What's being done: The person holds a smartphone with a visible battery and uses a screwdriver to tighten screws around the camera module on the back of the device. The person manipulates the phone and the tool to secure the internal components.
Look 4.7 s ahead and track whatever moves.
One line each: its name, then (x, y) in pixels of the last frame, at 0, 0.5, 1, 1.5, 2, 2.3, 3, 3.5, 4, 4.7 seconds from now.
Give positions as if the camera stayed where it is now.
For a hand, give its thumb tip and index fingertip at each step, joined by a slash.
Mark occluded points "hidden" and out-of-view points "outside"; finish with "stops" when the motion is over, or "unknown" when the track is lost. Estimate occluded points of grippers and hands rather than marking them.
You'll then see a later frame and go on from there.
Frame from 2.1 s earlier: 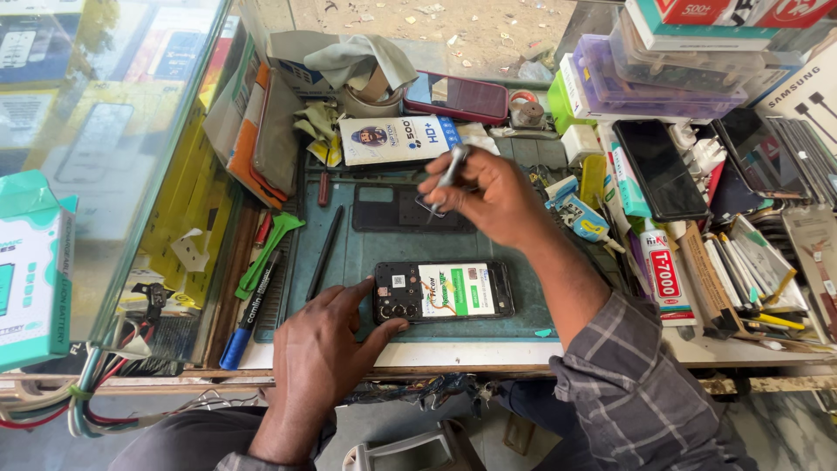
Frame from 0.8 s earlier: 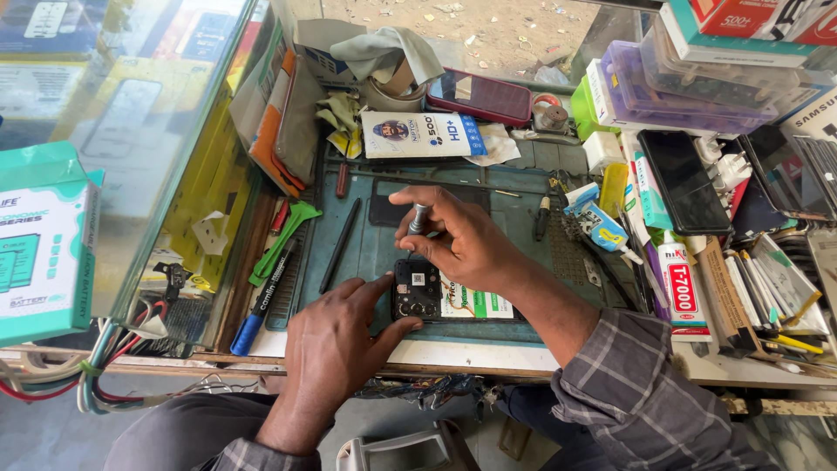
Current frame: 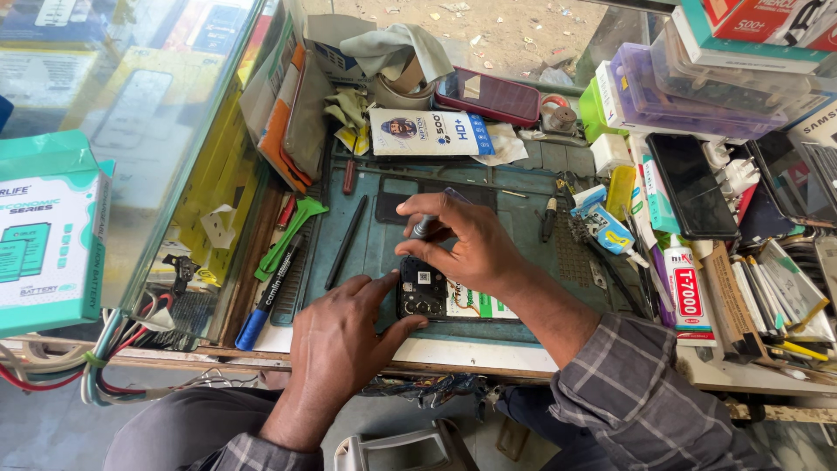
silver precision screwdriver: (420, 232) (408, 238) (413, 230) (419, 228) (418, 223) (425, 218) (501, 158) (434, 218) (420, 237) (413, 250)
right hand: (401, 255)/(402, 208) (394, 264)/(384, 210) (440, 237)/(388, 198) (446, 233)/(397, 202) (409, 240)/(393, 192) (428, 234)/(411, 168) (487, 160)/(496, 150) (428, 241)/(430, 179) (406, 260)/(402, 214) (417, 263)/(389, 231)

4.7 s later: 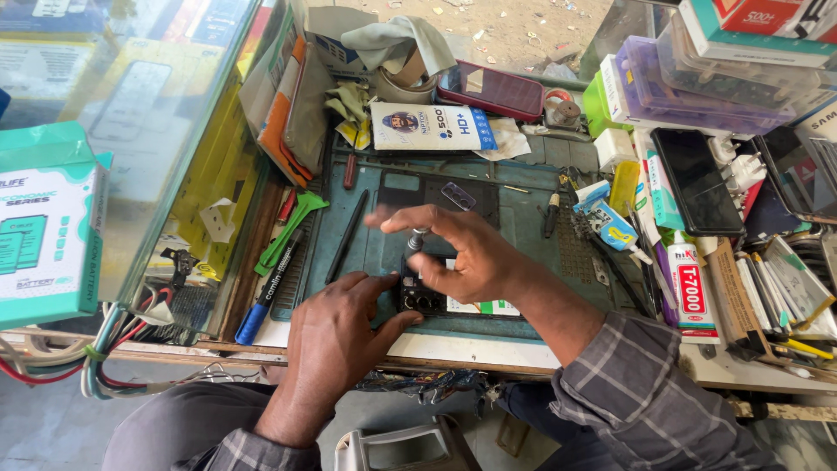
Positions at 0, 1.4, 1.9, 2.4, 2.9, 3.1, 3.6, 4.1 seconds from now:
silver precision screwdriver: (413, 246) (415, 231) (421, 225) (493, 156) (508, 149) (468, 177) (421, 239) (420, 248)
right hand: (417, 259)/(388, 226) (412, 258)/(391, 202) (421, 244)/(402, 176) (481, 165)/(486, 146) (498, 153)/(506, 138) (456, 203)/(460, 161) (412, 269)/(401, 214) (424, 264)/(393, 231)

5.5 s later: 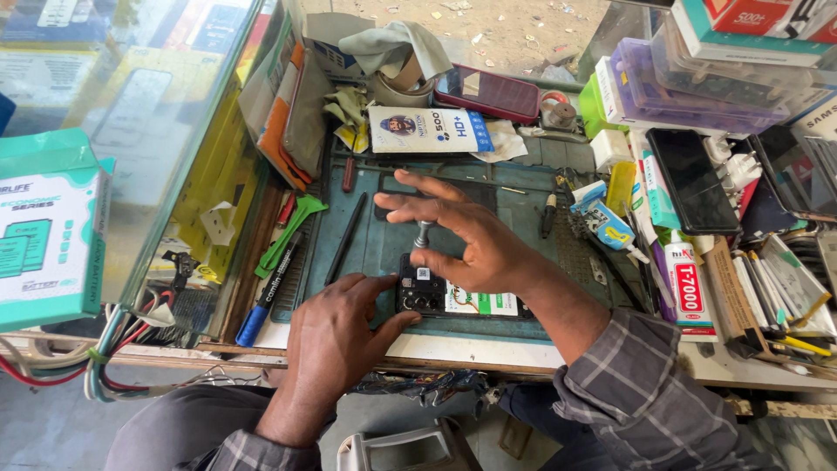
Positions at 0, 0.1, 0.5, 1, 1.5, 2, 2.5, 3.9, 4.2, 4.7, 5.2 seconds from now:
silver precision screwdriver: (421, 239) (420, 244) (419, 240) (418, 244) (424, 238) (471, 177) (501, 154) (502, 154) (459, 186) (423, 245) (435, 257)
right hand: (418, 260)/(394, 219) (450, 244)/(394, 229) (421, 260)/(393, 218) (420, 270)/(394, 216) (419, 260)/(392, 210) (461, 187)/(458, 159) (485, 158)/(500, 132) (495, 151)/(499, 139) (447, 208)/(447, 188) (417, 274)/(420, 249) (420, 290)/(434, 256)

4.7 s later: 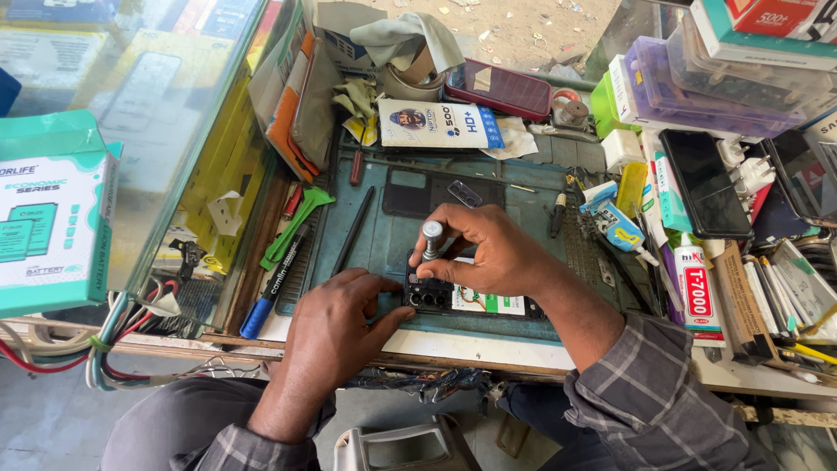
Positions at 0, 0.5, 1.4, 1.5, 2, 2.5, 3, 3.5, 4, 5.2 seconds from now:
silver precision screwdriver: (429, 246) (441, 258) (430, 262) (434, 256) (435, 252) (433, 251) (435, 248) (435, 248) (435, 244) (511, 156)
right hand: (422, 274)/(425, 250) (424, 291)/(439, 257) (421, 292)/(391, 235) (422, 281)/(387, 231) (431, 273)/(397, 225) (435, 269)/(400, 232) (434, 267)/(399, 222) (436, 272)/(401, 221) (433, 275)/(400, 202) (495, 163)/(500, 152)

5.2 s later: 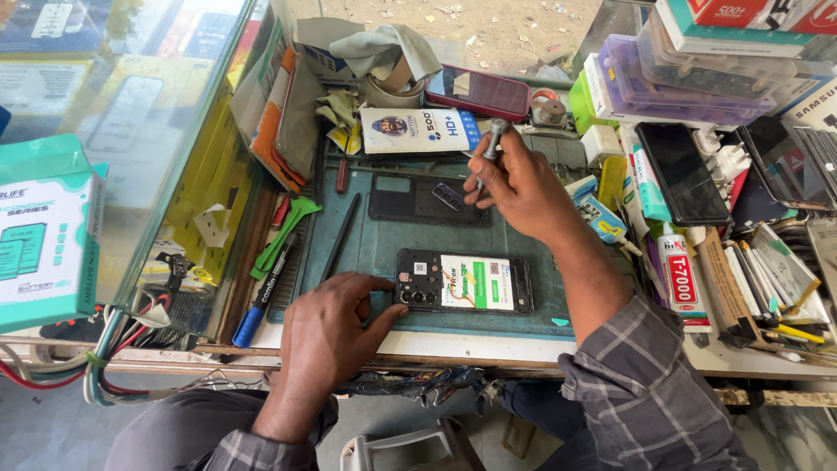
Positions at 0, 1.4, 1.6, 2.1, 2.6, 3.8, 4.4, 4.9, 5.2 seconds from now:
silver precision screwdriver: (489, 154) (450, 253) (449, 251) (442, 252) (445, 249) (444, 245) (446, 246) (446, 236) (457, 222)
right hand: (474, 161)/(478, 151) (429, 281)/(446, 233) (430, 272)/(426, 237) (468, 265)/(418, 227) (467, 255)/(417, 207) (470, 239)/(417, 206) (464, 246)/(419, 215) (438, 263)/(420, 196) (452, 247)/(444, 171)

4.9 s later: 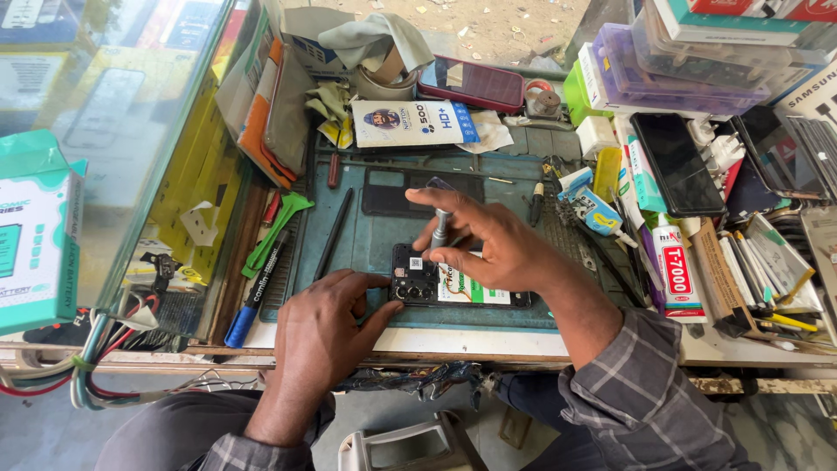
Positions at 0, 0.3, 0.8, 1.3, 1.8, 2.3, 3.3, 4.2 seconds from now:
silver precision screwdriver: (439, 233) (450, 218) (488, 167) (460, 199) (430, 238) (423, 254) (430, 241) (428, 238)
right hand: (432, 260)/(412, 192) (446, 244)/(437, 166) (473, 174)/(487, 159) (447, 215)/(452, 176) (416, 265)/(409, 214) (411, 284)/(397, 230) (452, 249)/(401, 201) (434, 251)/(404, 209)

